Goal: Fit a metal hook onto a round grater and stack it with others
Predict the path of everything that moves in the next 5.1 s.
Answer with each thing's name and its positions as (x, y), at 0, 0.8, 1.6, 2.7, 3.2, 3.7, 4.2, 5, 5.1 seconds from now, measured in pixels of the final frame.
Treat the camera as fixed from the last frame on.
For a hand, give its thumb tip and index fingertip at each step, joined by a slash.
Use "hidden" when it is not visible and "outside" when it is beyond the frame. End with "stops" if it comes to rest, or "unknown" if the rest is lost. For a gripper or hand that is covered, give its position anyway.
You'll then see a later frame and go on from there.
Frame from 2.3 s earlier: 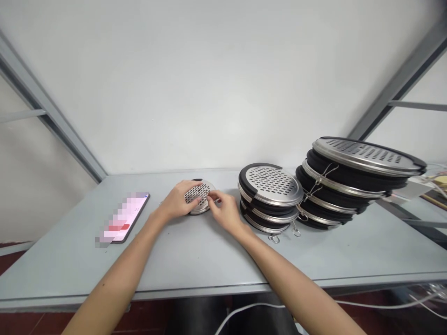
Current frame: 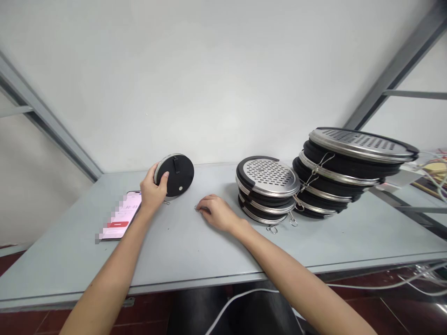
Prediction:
round black and steel grater: (175, 175) (182, 178) (186, 182) (196, 187) (193, 181) (191, 183) (184, 180) (188, 198) (188, 199)
metal wire hook: (198, 209) (202, 204) (209, 194) hidden hidden (217, 189) (208, 196) (213, 193) (212, 192)
left hand: (167, 173)/(162, 163) (174, 175)/(170, 165) (179, 178)/(175, 165) (194, 192)/(190, 182) (184, 179)/(178, 169) (179, 176)/(179, 172) (174, 173)/(173, 168) (179, 184)/(178, 181) (180, 184)/(180, 182)
right hand: (203, 210)/(196, 211) (207, 206)/(200, 205) (210, 196)/(209, 196) (214, 190)/(210, 178) (210, 189)/(207, 182) (208, 187)/(204, 184) (213, 200)/(206, 198) (215, 195)/(213, 194) (214, 193)/(211, 192)

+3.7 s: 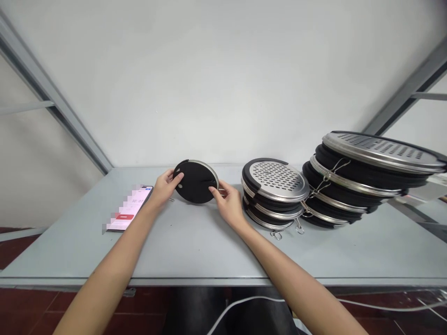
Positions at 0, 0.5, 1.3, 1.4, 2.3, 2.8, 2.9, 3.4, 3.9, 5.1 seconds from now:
round black and steel grater: (196, 181) (189, 178) (192, 197) (192, 197) (200, 202) (200, 203) (199, 203) (205, 205) (202, 196) (201, 191)
metal wire hook: (221, 190) (212, 196) (217, 193) (216, 192) (216, 190) (208, 194) (206, 195) (204, 201) (204, 203) (209, 190)
left hand: (184, 173)/(184, 170) (180, 171)/(178, 166) (183, 181)/(183, 179) (185, 182)/(185, 180) (203, 216)/(202, 189) (197, 226)/(201, 190) (195, 225)/(201, 190) (208, 210)/(209, 191) (196, 189)/(195, 181) (201, 204)/(197, 182)
right hand: (212, 186)/(208, 184) (217, 201)/(210, 198) (219, 196)/(217, 194) (217, 193)/(215, 192) (214, 192)/(213, 188) (210, 192)/(209, 188) (207, 193)/(206, 189) (202, 197)/(201, 197) (203, 192)/(202, 200) (211, 188)/(204, 189)

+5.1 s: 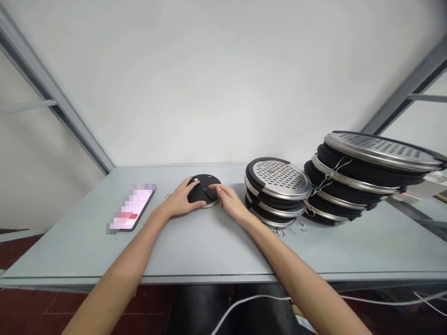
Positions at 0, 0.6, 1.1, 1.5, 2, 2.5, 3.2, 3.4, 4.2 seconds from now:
round black and steel grater: (205, 190) (204, 184) (203, 183) (205, 184) (208, 189) (210, 195) (201, 207) (201, 206) (208, 221)
left hand: (204, 203)/(199, 181) (200, 195)/(199, 178) (206, 196)/(210, 196) (199, 194)/(194, 177) (192, 183)/(193, 183) (198, 188)/(198, 184) (201, 191)/(205, 187) (204, 189)/(206, 192) (215, 211)/(207, 191)
right hand: (215, 186)/(207, 188) (212, 190)/(213, 184) (207, 195)/(209, 195) (217, 188)/(218, 190) (221, 188)/(221, 190) (220, 190)/(219, 191) (217, 191)/(215, 192) (218, 191)/(215, 193) (219, 191)/(214, 186)

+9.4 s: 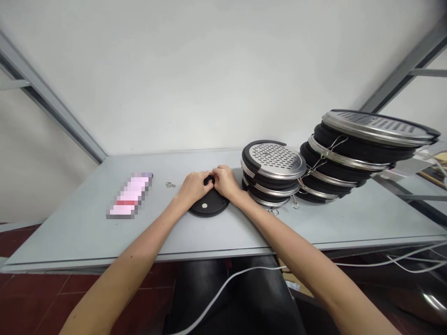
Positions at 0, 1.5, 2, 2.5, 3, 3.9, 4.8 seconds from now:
round black and steel grater: (208, 195) (201, 189) (201, 177) (197, 171) (193, 160) (275, 137) (273, 145)
metal wire hook: (211, 173) (203, 167) (202, 149) (197, 164) (163, 152) hidden hidden
left hand: (210, 181)/(213, 178) (205, 205)/(202, 169) (205, 184)/(187, 146) (190, 164)/(188, 159) (176, 154)/(185, 153) (208, 175)/(212, 175) (208, 176)/(209, 185)
right hand: (216, 176)/(211, 179) (212, 174)/(210, 170) (211, 168)/(217, 156) (210, 170)/(217, 152) (205, 174)/(203, 163) (298, 152)/(281, 136) (290, 159)/(279, 146)

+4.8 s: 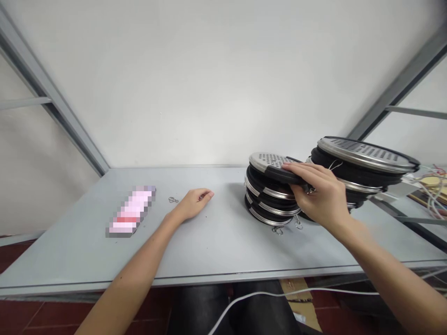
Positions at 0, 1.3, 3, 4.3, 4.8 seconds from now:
round black and steel grater: (277, 167) (279, 171) (270, 169) (219, 156) (218, 156)
metal wire hook: hidden hidden (298, 196) (246, 176) (246, 177)
short stack of round graters: (272, 201) (272, 201) (272, 198) (221, 184) (220, 184)
left hand: (213, 193)/(213, 201) (214, 195)/(215, 198) (239, 167)/(247, 169) (195, 168)/(201, 162) unknown
right hand: (294, 180)/(283, 167) (299, 191)/(293, 176) unknown

